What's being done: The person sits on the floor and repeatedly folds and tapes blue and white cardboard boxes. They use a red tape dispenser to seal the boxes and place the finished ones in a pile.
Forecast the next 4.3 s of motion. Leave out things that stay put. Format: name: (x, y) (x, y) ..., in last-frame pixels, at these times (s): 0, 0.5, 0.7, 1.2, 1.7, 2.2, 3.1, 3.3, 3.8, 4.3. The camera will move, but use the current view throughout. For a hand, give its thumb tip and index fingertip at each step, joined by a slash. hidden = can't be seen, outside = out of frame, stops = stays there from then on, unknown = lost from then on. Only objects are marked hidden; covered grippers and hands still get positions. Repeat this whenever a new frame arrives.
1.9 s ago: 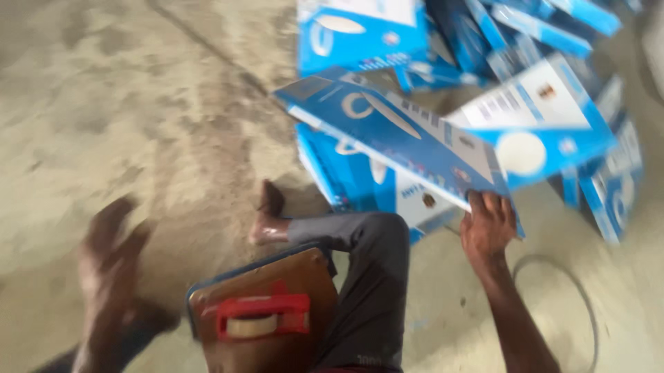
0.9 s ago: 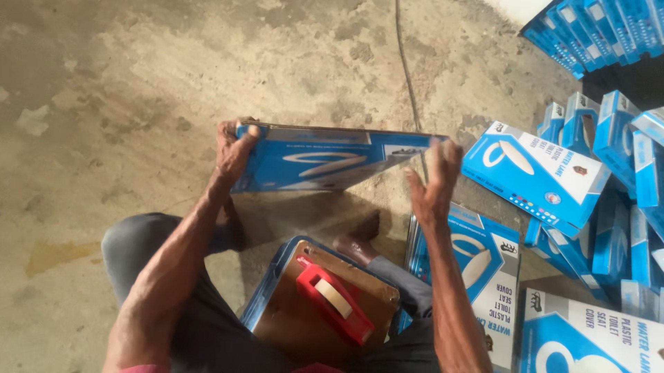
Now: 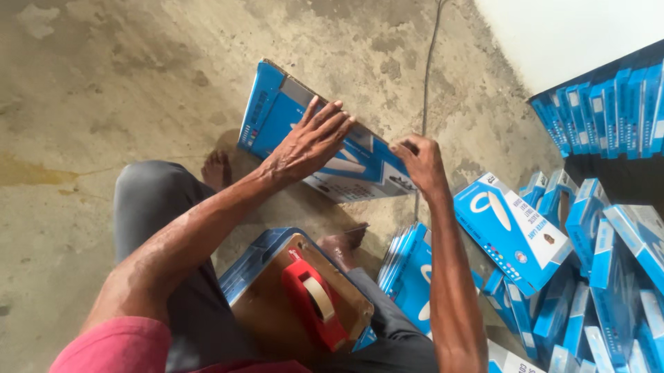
blue and white cardboard box: (327, 140) (329, 138) (328, 141) (336, 161) (359, 166) (372, 162) (369, 172) stops
left hand: (338, 148)/(352, 121) (340, 147)/(356, 126) (347, 143)/(349, 130) (347, 164)/(337, 158) (352, 167)/(348, 153) (351, 173)/(343, 161) (357, 176)/(345, 162) (356, 151)/(342, 143) (312, 122)/(298, 102) (313, 123)/(308, 106)
right hand: (393, 146)/(398, 151) (386, 126)/(385, 126) (377, 137)/(374, 123) (377, 151)/(374, 141) (404, 162)/(405, 154) (514, 176)/(500, 176) (441, 186)/(439, 176) (440, 185)/(440, 180) (435, 185)/(431, 181) (462, 203)/(473, 190)

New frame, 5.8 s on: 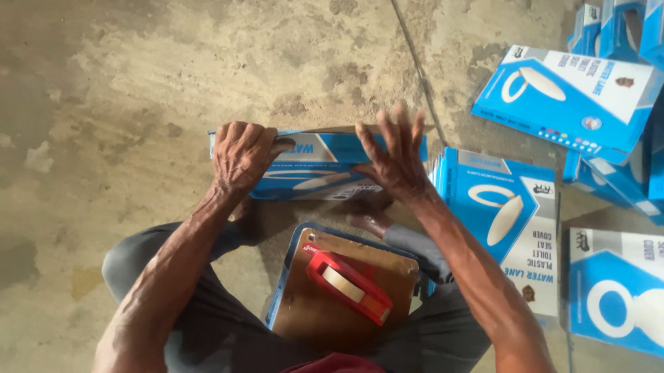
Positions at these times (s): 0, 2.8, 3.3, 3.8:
right hand: (357, 170)/(370, 129) (403, 291)/(412, 302) (404, 286)/(408, 280) (499, 232)/(440, 244)

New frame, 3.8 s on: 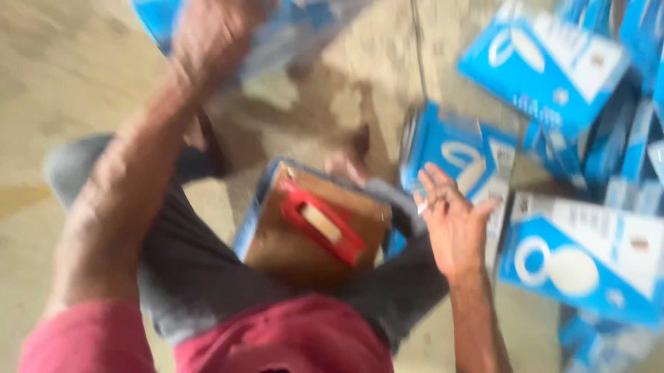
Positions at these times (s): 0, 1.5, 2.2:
right hand: (499, 199)/(434, 204) (308, 25)/(314, 35) (328, 78)/(331, 83)

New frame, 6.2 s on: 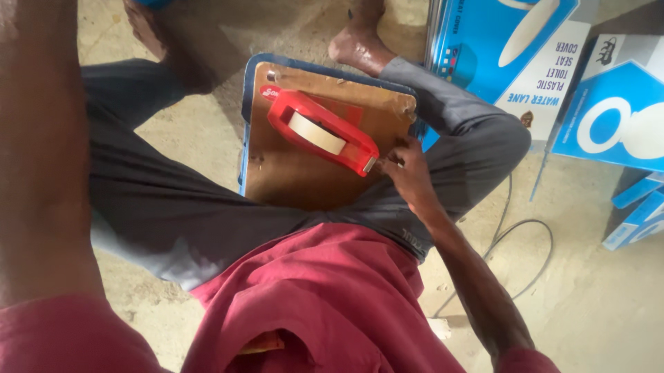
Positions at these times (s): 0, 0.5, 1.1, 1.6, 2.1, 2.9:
right hand: (379, 165)/(386, 166) (398, 147)/(408, 145) outside outside outside outside

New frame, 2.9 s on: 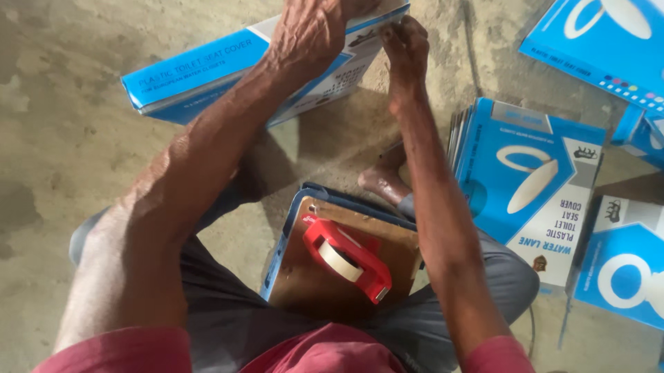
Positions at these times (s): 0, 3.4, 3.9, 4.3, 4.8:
blue and white cardboard box: (270, 67) hidden hidden hidden (256, 70)
right hand: (383, 31)/(386, 33) (412, 271)/(425, 276) (410, 259)/(416, 250) (495, 236)/(428, 238) (284, 70)/(240, 115)

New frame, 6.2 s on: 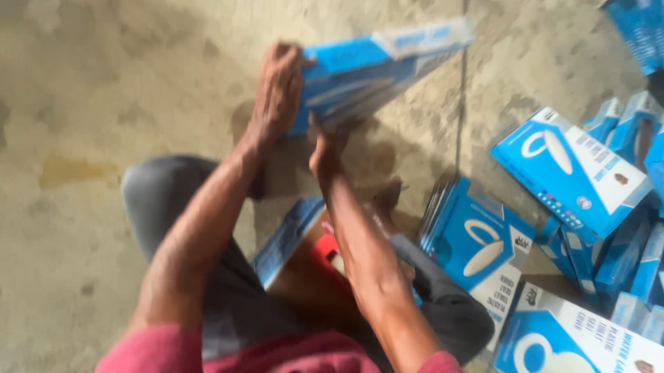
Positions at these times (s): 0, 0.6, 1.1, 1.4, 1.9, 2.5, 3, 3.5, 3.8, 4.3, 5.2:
blue and white cardboard box: (373, 78) (377, 76) (389, 91) (412, 129) (586, 246) hidden hidden hidden hidden hidden hidden
blue and white cardboard box: (482, 254) (482, 254) (482, 254) (482, 254) (482, 254) (482, 254) (482, 254) (482, 254) (496, 270) (548, 309) (383, 93)
left hand: (302, 64)/(308, 56) (326, 80)/(324, 54) (330, 115)/(315, 73) (338, 137)/(341, 91) (377, 156)/(398, 122) (366, 145)/(381, 118) (307, 148)/(317, 126) (369, 172)/(387, 147) (381, 176)/(404, 147) (399, 180)/(411, 143) (300, 57)/(298, 43)
right hand: (313, 114)/(352, 107) (321, 102)/(337, 103) (396, 126)/(449, 90) (389, 141)/(416, 94) (534, 321)/(591, 340) outside (412, 293)/(436, 295) (415, 258)/(437, 254) (429, 295)/(451, 288) outside (449, 180)/(487, 152)

